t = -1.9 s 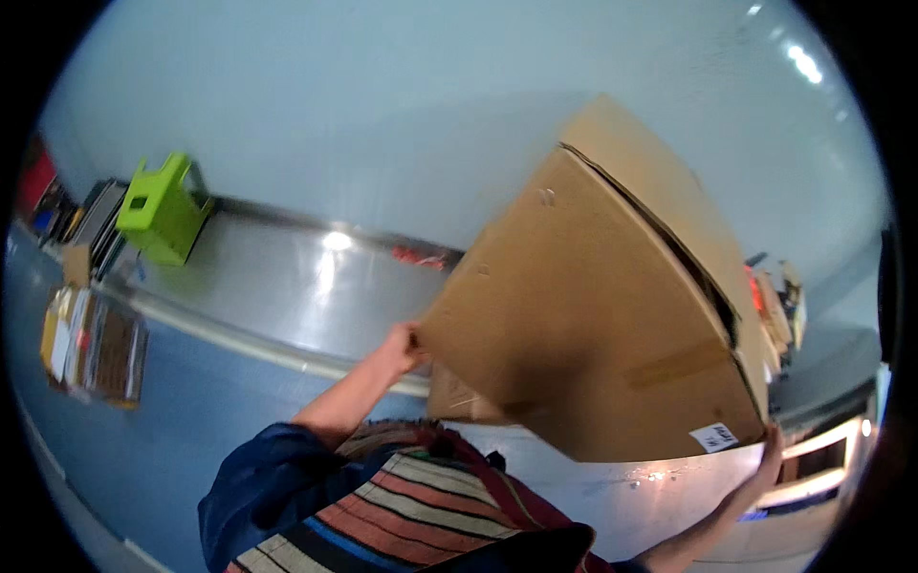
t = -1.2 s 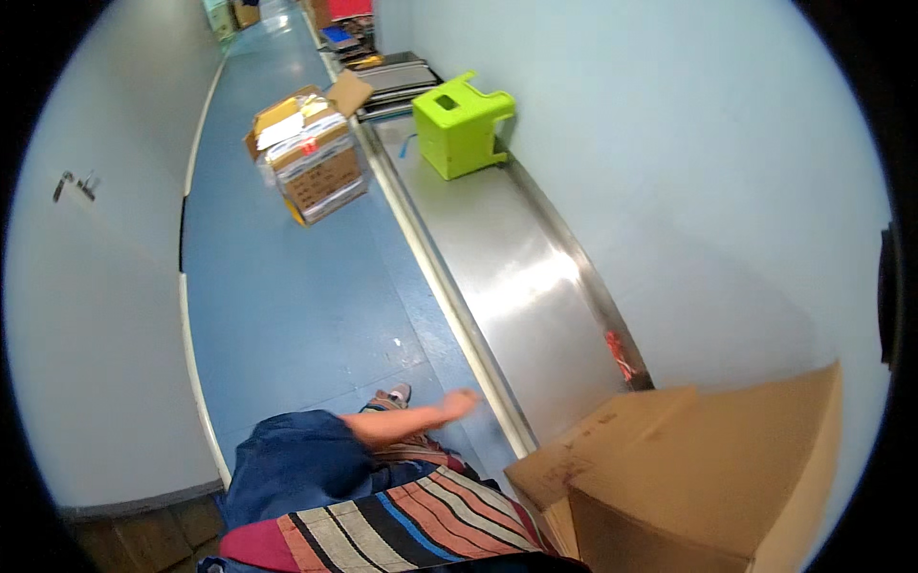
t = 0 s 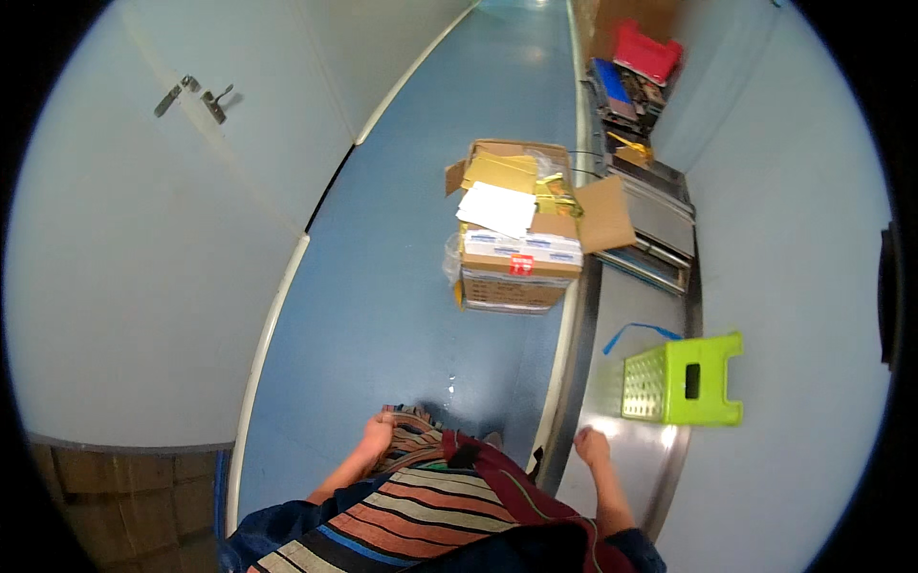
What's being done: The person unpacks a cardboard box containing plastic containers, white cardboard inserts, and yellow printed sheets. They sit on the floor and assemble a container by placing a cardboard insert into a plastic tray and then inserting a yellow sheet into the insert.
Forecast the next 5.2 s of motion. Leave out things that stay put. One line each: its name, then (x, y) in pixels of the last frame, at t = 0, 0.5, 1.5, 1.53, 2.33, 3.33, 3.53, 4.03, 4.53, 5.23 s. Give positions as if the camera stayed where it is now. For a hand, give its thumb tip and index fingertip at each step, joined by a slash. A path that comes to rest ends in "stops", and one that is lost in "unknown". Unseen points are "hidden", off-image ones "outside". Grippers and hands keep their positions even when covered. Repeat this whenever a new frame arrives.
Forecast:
stack of white and gold cardboard inserts: (498, 203) (498, 203) (504, 197) (504, 196) (504, 187) (505, 188) (506, 187) (503, 191) (504, 188) (506, 182)
left hand: (389, 415)/(394, 428) (361, 305)/(362, 313) (499, 180)/(498, 162) (499, 180)/(497, 163) (499, 179)/(492, 166) (499, 178)/(495, 176) (500, 180)/(496, 177) (496, 177)/(494, 166) (496, 176)/(496, 160) (502, 285)/(529, 270)
right hand: (578, 437)/(582, 438) (480, 329)/(484, 329) (490, 246)/(484, 260) (489, 244)/(485, 258) (498, 211)/(498, 225) (492, 220)/(497, 223) (496, 222)/(496, 226) (491, 272)/(502, 278) (496, 304)/(516, 309) (520, 331)/(528, 336)

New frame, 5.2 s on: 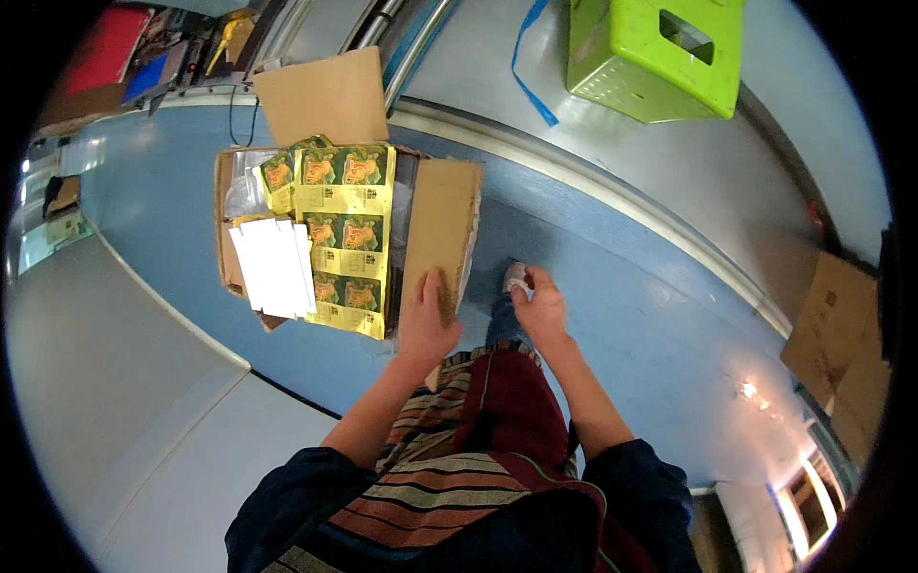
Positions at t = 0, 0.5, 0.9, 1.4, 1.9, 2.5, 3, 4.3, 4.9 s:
open cardboard box with flaps: (330, 241) (338, 241) (347, 232) (343, 224) (340, 232) (335, 224) stops
green plastic stool: (654, 54) (654, 54) (654, 54) (654, 54) (649, 24) (702, 361) (587, 310) (580, 323) (580, 323)
left hand: (447, 316)/(422, 268) (381, 310)/(373, 288) (462, 326)/(447, 288) (477, 321)/(471, 287) (430, 342)/(419, 332) (495, 407)/(492, 393) (492, 442)/(486, 428) (282, 275)/(248, 276) (270, 257)/(262, 256)
right hand: (518, 287)/(527, 271) (419, 252)/(458, 220) (479, 287)/(475, 285) (601, 277)/(605, 276) (640, 52)/(667, 67) (766, 385)/(748, 368) (650, 314)/(634, 307) (377, 284)/(390, 268) (313, 262)/(326, 262)

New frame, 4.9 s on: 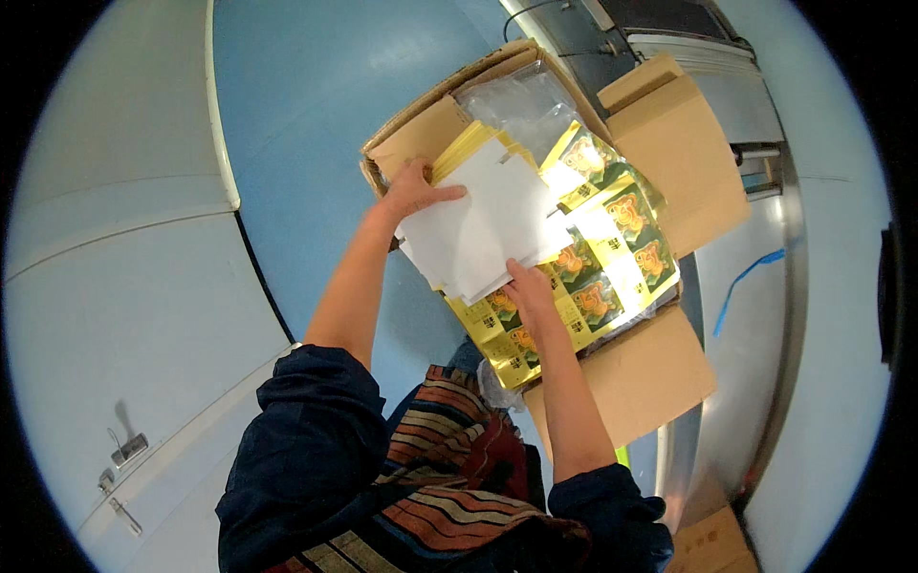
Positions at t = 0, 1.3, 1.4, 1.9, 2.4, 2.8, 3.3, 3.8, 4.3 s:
stack of white and gold cardboard inserts: (478, 218) (475, 249) (455, 263) (726, 382) (820, 303) (781, 144) (746, 135) stops
bunch of yellow printed sheets: (574, 261) (574, 261) (574, 261) (574, 261) (574, 261) (574, 261) (574, 261) (576, 274) (615, 308)
left hand: (461, 194)/(431, 168) (447, 264)/(432, 214) (422, 276)/(411, 226) (643, 328)/(629, 283) (523, 375)/(506, 358) (510, 418)/(494, 406) (506, 377)/(482, 363) (545, 287)/(516, 256) (564, 340)/(570, 313)
right hand: (512, 259)/(507, 261) (502, 269)/(507, 261) (493, 286)/(503, 272) (712, 410)/(697, 381) (797, 323)/(789, 310) (777, 152)/(770, 148) (771, 182)/(767, 188) (596, 319)/(597, 324) (611, 328)/(609, 321)

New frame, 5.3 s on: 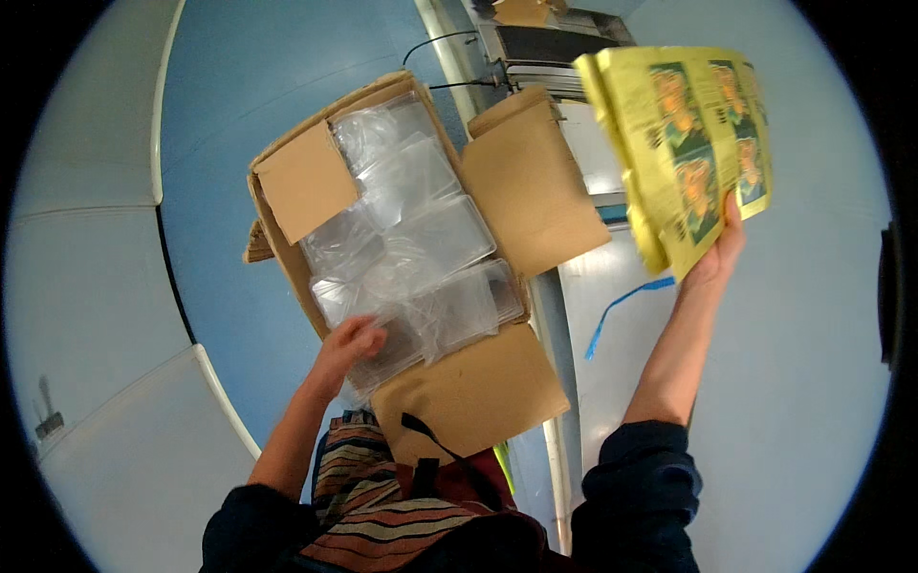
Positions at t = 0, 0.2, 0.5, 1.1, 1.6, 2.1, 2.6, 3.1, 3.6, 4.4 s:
bunch of yellow printed sheets: (681, 150) (658, 115) (631, 140) (625, 142) (626, 124) stops
clear plastic tray: (435, 241) (435, 241) (435, 241) (435, 241) (435, 241) (435, 241) (435, 241) (442, 245) (436, 242) (468, 428)
clear plastic lid: (435, 238) (435, 238) (435, 238) (435, 238) (435, 238) (435, 238) (435, 238) (443, 243) (437, 239) (472, 432)
left hand: (370, 334)/(374, 319) (356, 391)/(353, 384) (374, 397)/(370, 391) (369, 391)/(366, 386) (367, 413)/(367, 412) (370, 403)/(364, 402) (370, 273)/(342, 252) (371, 303)/(374, 298) (371, 284)/(371, 270) (461, 454)/(456, 350)
right hand: (723, 194)/(714, 176) (683, 163)/(677, 157) (640, 194)/(640, 190) (647, 204)/(639, 207) (659, 163)/(654, 163) (655, 187)/(649, 187) (500, 374)/(501, 371) (469, 256)/(502, 248) (454, 263)/(479, 257) (518, 374)/(528, 365)

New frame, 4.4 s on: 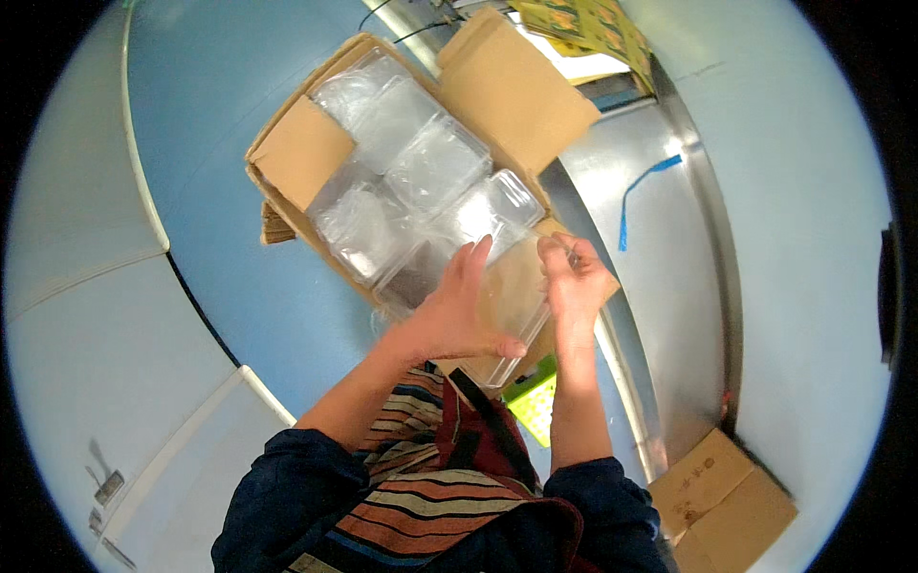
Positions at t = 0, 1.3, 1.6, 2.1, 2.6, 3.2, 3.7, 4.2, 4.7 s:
clear plastic tray: (514, 312) (616, 352) (618, 355) (620, 358) (573, 338) (565, 326) (569, 348) (602, 329) (598, 322)
clear plastic lid: (519, 315) (627, 358) (633, 360) (638, 367) (620, 363) (577, 334) (577, 351) (610, 333) (604, 325)
left hand: (515, 345)/(478, 237) (616, 376)/(627, 315) (617, 369)/(627, 318) (626, 362)/(632, 327) (554, 323)/(589, 307) (558, 318)/(569, 307) (554, 290)/(554, 274) (541, 306)/(537, 292) (481, 373)/(501, 339)
right hand: (547, 240)/(555, 235) (612, 347)/(627, 323) (615, 349)/(640, 332) (611, 365)/(644, 343) (623, 366)/(616, 333) (552, 342)/(607, 317) (589, 360)/(594, 345) (630, 356)/(620, 350) (627, 354)/(615, 349)

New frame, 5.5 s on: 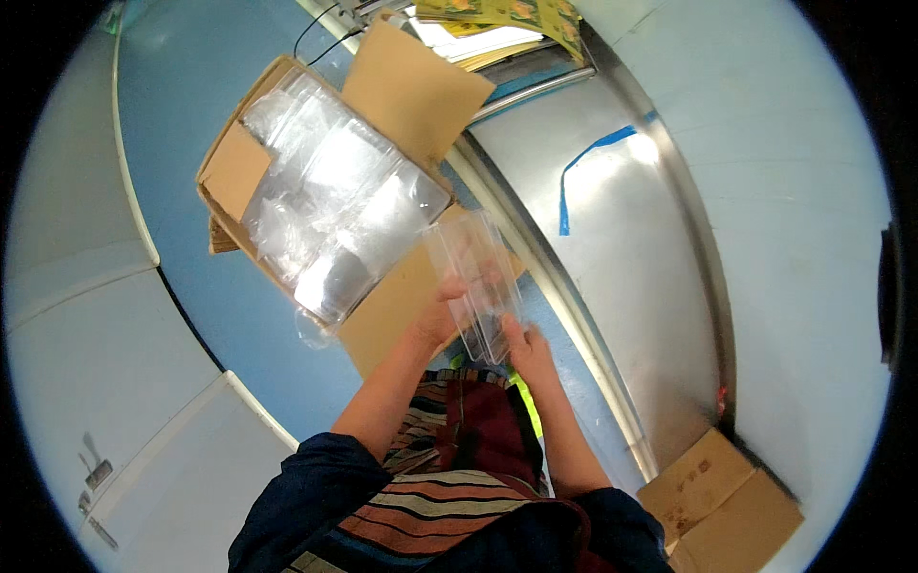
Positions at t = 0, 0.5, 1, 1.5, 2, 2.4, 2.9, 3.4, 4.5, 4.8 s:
clear plastic tray: (470, 286) (568, 274) (558, 204) (582, 203) stops
clear plastic lid: (486, 284) (639, 259) (647, 280) (652, 225) (580, 119) stops
clear plastic tray: (334, 284) (334, 284) (334, 284) (334, 284) (334, 284) (334, 284) (329, 279) (326, 283) (448, 217) (334, 275)
clear plastic lid: hidden hidden hidden hidden hidden (330, 273) (332, 278) (331, 281) (461, 214) (585, 209)
left hand: (465, 290)/(482, 244) (584, 261)/(589, 230) (555, 190)/(553, 185) (563, 202)/(561, 180) (466, 284)/(463, 274) (403, 275)/(392, 265) (356, 273)/(326, 256) (336, 281)/(320, 281) (427, 229)/(425, 210) (311, 275)/(309, 269)
right hand: (501, 323)/(515, 321) (636, 300)/(628, 271) (652, 308)/(650, 307) (655, 242)/(647, 245) (582, 138)/(580, 137) (529, 186)/(526, 179) (447, 268)/(444, 251) (410, 248)/(411, 227) (483, 257)/(519, 203) (588, 247)/(596, 234)

